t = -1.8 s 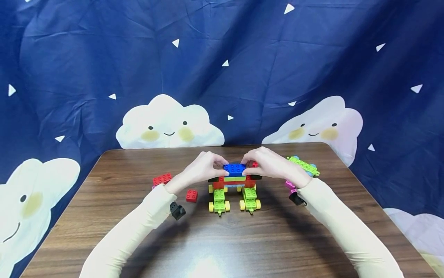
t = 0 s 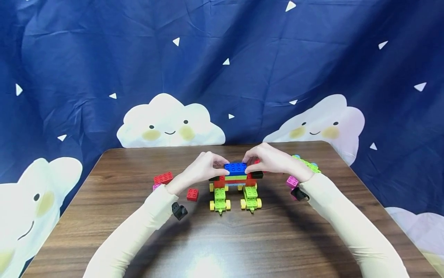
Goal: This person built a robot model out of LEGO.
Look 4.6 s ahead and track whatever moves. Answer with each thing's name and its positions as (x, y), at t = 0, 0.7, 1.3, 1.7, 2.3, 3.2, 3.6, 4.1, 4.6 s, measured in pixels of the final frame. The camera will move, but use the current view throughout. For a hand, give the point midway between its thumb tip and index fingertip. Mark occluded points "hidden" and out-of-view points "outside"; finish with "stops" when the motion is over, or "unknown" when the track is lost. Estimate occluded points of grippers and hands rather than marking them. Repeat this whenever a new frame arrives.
blue 2x4 brick: hidden hidden (330, 201) (330, 201) (330, 202) (315, 179) (293, 167) (264, 160) (244, 161)
right hand: (249, 170) (249, 169) (278, 163) (311, 177) (330, 202) (317, 180) (294, 167) (267, 160) (247, 163)

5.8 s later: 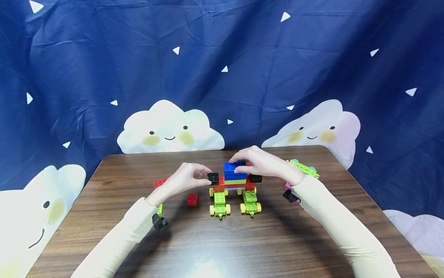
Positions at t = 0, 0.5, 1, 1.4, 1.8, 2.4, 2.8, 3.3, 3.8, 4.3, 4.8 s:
left hand: (217, 178) (217, 178) (217, 178) (216, 178) (216, 178) (216, 178) (216, 178) (216, 178) (217, 178) (211, 175) (182, 172)
right hand: (236, 169) (236, 170) (236, 170) (235, 170) (241, 169) (243, 169) stops

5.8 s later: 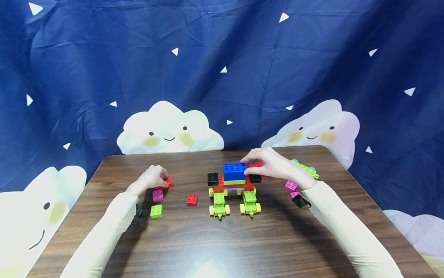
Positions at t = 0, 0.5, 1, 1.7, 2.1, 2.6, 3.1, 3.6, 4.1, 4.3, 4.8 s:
red 2x4 brick: (165, 183) (174, 168) (197, 157) (223, 164) stops
left hand: (173, 181) (183, 165) (206, 157) (233, 164) (234, 165) (236, 165) (237, 165) (237, 165) (236, 167) stops
right hand: (247, 169) (248, 169) (248, 169) (247, 169) (247, 169) (247, 169) (247, 169) (247, 169) (247, 169) (249, 168) (261, 157)

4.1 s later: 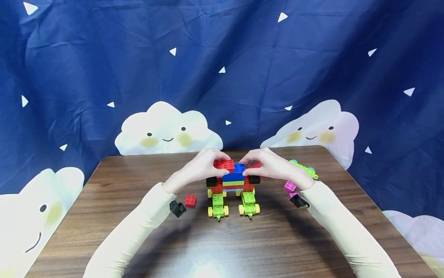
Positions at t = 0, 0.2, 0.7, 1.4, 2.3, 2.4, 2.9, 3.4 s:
red 2x4 brick: hidden hidden (263, 172) (263, 172) (264, 172) (266, 172) (270, 161) (258, 153)
right hand: (246, 170) (248, 169) (260, 158) (272, 168) (275, 171) (277, 171) (282, 161) (271, 153)

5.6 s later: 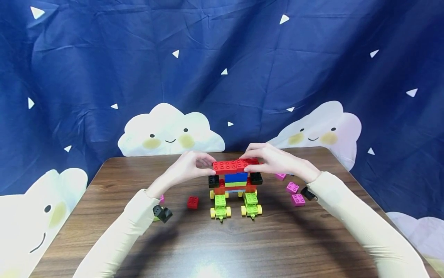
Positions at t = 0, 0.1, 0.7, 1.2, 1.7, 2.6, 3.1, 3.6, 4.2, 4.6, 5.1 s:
right hand: (247, 167) (246, 167) (245, 167) (244, 168) (244, 167) (239, 168) (240, 167) (259, 147) (267, 161) (267, 165) (268, 167)

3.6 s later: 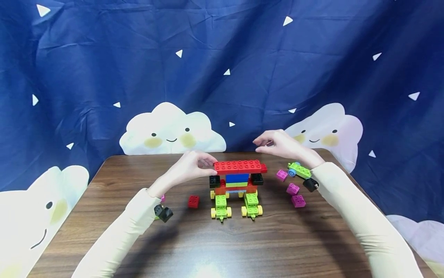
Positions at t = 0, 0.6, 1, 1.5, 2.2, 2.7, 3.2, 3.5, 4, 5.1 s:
red 2x4 brick: (263, 168) (263, 168) (263, 168) (262, 167) (261, 159) (258, 147) (249, 150) (244, 157) (239, 160) (236, 162)
right hand: (260, 148) (268, 162) (268, 166) (269, 168) (275, 159) (272, 146) (261, 151) (256, 157) (251, 161) (247, 163)

